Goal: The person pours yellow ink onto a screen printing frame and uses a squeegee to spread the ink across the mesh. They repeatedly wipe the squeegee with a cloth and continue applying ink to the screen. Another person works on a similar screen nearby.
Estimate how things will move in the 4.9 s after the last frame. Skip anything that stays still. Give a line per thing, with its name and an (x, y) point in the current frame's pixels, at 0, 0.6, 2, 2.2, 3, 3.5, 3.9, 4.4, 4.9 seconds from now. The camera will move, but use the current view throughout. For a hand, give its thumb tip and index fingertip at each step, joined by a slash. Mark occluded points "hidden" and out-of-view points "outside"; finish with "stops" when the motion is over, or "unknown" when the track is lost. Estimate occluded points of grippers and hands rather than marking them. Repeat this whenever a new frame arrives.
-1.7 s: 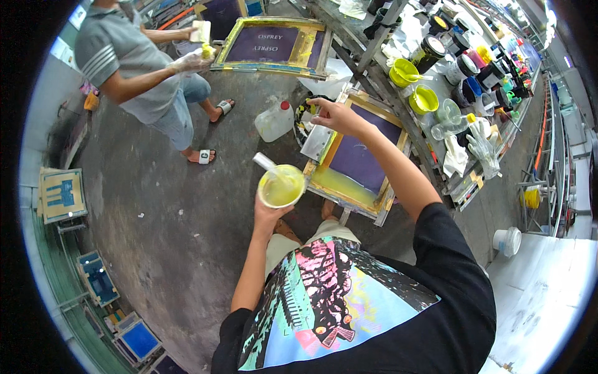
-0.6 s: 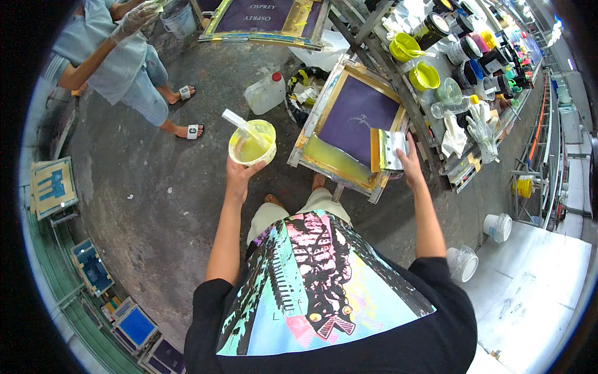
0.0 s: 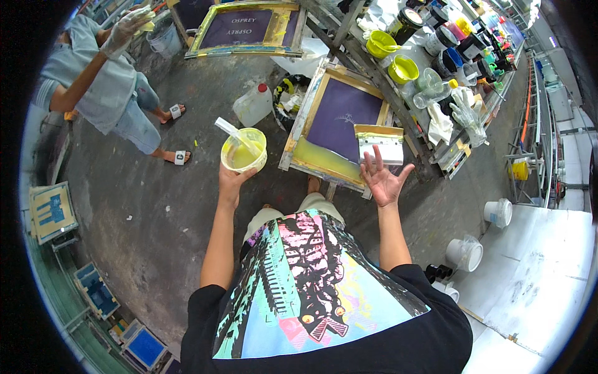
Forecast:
plastic cup of yellow ink with stir stick: (244, 151) (240, 159) (282, 164) (281, 166) (294, 165) (349, 139) (349, 125) (338, 116) (330, 116)
metal-handled squeegee with yellow blade: (379, 145) (341, 101) (341, 145) (332, 146) (338, 150) (382, 126) (390, 128) (376, 128) (371, 128)
left hand: (256, 170)/(238, 145) (253, 175)/(233, 153) (291, 182)/(273, 157) (290, 183)/(273, 160) (297, 185)/(282, 157) (349, 160)/(338, 129) (356, 141)/(337, 114) (348, 131)/(326, 106) (342, 131)/(318, 105)
right hand: (405, 162)/(378, 148) (351, 109)/(350, 99) (350, 150)/(348, 138) (340, 142)/(339, 133) (346, 138)/(342, 138) (392, 144)/(401, 128) (393, 155)/(410, 139) (375, 148)/(384, 133) (375, 151)/(379, 135)

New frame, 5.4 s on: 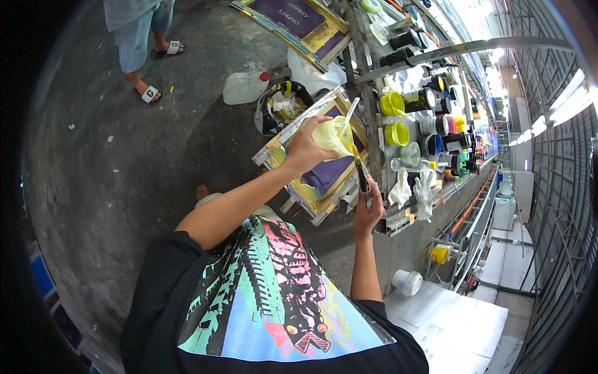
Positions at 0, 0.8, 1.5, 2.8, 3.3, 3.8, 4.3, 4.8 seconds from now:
plastic cup of yellow ink with stir stick: (333, 137) (325, 145) (335, 147) (340, 131) (346, 118) (360, 137) (379, 136) (377, 128)
metal-handled squeegee with yellow blade: (361, 171) (380, 173) (376, 173) (363, 160) (363, 172) (409, 168) (405, 177) (408, 172)
left hand: (338, 156)/(330, 122) (322, 166)/(320, 131) (331, 164)/(333, 129) (341, 156)/(334, 118) (344, 141)/(340, 103) (362, 157)/(355, 122) (382, 158)/(374, 119) (383, 151)/(369, 111)
right hand: (363, 191)/(371, 178) (382, 189)/(391, 182) (381, 189)/(391, 180) (375, 162)/(374, 151) (377, 170)/(376, 159) (401, 184)/(411, 181) (394, 190)/(405, 187) (398, 184)/(404, 183)

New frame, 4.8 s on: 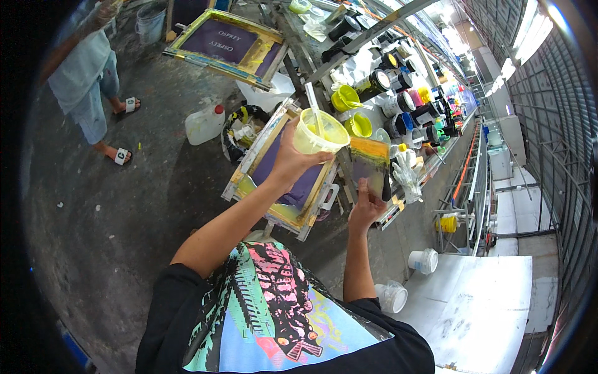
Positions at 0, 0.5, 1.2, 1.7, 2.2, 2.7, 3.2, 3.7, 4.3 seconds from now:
plastic cup of yellow ink with stir stick: (320, 134) (318, 133) (316, 134) (298, 132) (220, 145) (220, 142) (214, 149) (201, 155) (196, 154)
metal-handled squeegee with yellow blade: (370, 166) (370, 162) (366, 171) (369, 174) (320, 183) (312, 199) (262, 179) (273, 217) (297, 155)
left hand: (331, 156)/(308, 119) (326, 156)/(308, 117) (321, 156)/(309, 114) (306, 157)/(287, 117) (231, 168)/(210, 135) (230, 165)/(210, 134) (225, 173)/(206, 141) (212, 176)/(193, 148) (207, 174)/(184, 145)
right hand: (363, 182)/(368, 179) (363, 181)/(372, 178) (360, 194)/(373, 187) (381, 183)/(375, 176) (313, 187)/(325, 185) (306, 203)/(314, 205) (264, 193)/(271, 185) (277, 229)/(274, 213) (303, 166)/(302, 154)

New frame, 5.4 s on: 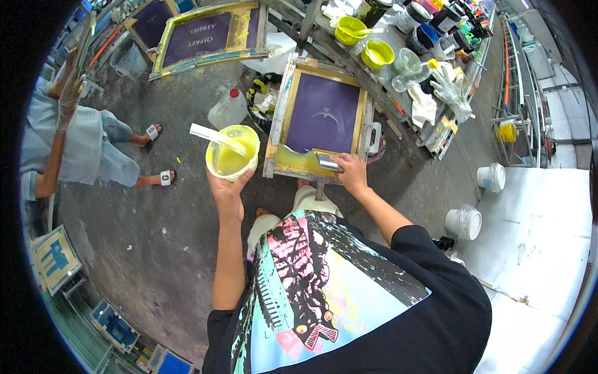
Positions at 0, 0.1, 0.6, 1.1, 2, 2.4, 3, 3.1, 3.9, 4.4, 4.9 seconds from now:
plastic cup of yellow ink with stir stick: (232, 153) (231, 156) (223, 162) (223, 178) (260, 170) (266, 180) (320, 146) (329, 139) (324, 112) (309, 115) (287, 118)
metal-handled squeegee with yellow blade: (329, 162) (329, 174) (305, 144) (297, 142) (312, 146) (311, 155) (353, 120) (366, 117) (373, 115) (364, 124) (364, 119)
left hand: (252, 171)/(221, 148) (251, 174)/(220, 150) (242, 179)/(212, 157) (242, 191)/(213, 174) (272, 187)/(251, 167) (278, 195)/(254, 174) (322, 167)/(310, 133) (329, 159)/(316, 126) (337, 129)/(311, 98) (328, 131)/(298, 101) (308, 132)/(270, 104)
right hand: (339, 171)/(332, 159) (339, 185)/(332, 172) (318, 148)/(307, 142) (309, 144)/(298, 144) (315, 144)/(313, 133) (314, 150)/(311, 146) (368, 125)/(369, 109) (379, 132)/(385, 115) (376, 140)/(386, 126) (372, 142)/(376, 128) (380, 135)/(376, 120)

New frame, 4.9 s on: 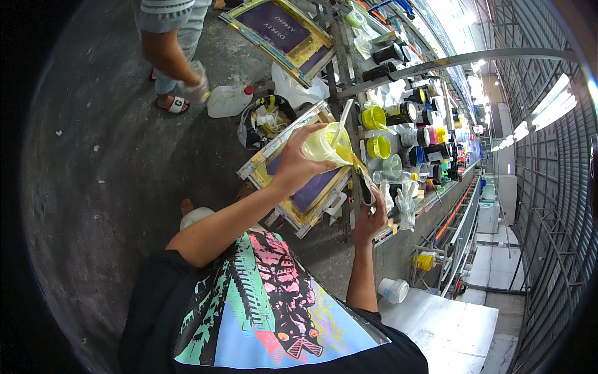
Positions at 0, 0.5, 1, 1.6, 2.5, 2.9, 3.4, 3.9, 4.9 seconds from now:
plastic cup of yellow ink with stir stick: (328, 146) (321, 138) (334, 153) (343, 145) (333, 164) (337, 129) (302, 112) (258, 127) (269, 142)
metal-handled squeegee with yellow blade: (364, 183) (377, 176) (381, 177) (371, 177) (361, 168) (348, 181) (311, 170) (283, 167) (292, 195)
left hand: (334, 166)/(325, 127) (321, 166)/(311, 120) (331, 176)/(330, 136) (338, 164)/(344, 125) (331, 187)/(332, 148) (337, 152)/(333, 116) (305, 137)/(296, 101) (267, 152)/(252, 113) (272, 165)/(264, 131)
right hand: (367, 200)/(373, 188) (376, 194)/(387, 188) (384, 192)/(395, 184) (374, 194)/(382, 186) (370, 175)/(368, 168) (359, 182)/(356, 173) (317, 184)/(319, 173) (288, 174)/(282, 166) (300, 202)/(297, 192)

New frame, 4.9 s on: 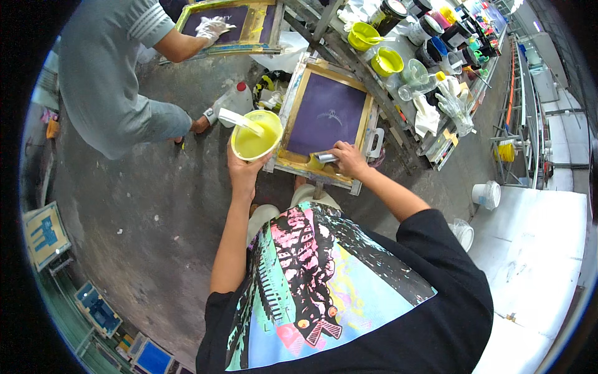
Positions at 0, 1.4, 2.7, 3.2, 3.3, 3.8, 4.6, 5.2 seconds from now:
plastic cup of yellow ink with stir stick: (256, 137) (321, 138) (312, 94) (300, 94) (300, 93) (321, 105) (316, 97) (289, 65)
metal-handled squeegee with yellow blade: (325, 158) (360, 114) (377, 112) (378, 106) (379, 107) (390, 94) (376, 107) (340, 122)
left hand: (271, 154)/(246, 130) (324, 157)/(313, 124) (333, 114)/(298, 77) (321, 118)/(281, 79) (320, 118)/(280, 78) (335, 131)/(311, 91) (327, 120)/(301, 80) (302, 95)/(266, 60)
right hand: (337, 160)/(328, 152) (374, 123)/(379, 107) (388, 128)/(387, 112) (399, 126)/(392, 110) (399, 123)/(394, 108) (405, 110)/(411, 95) (387, 121)/(391, 106) (350, 130)/(356, 127)

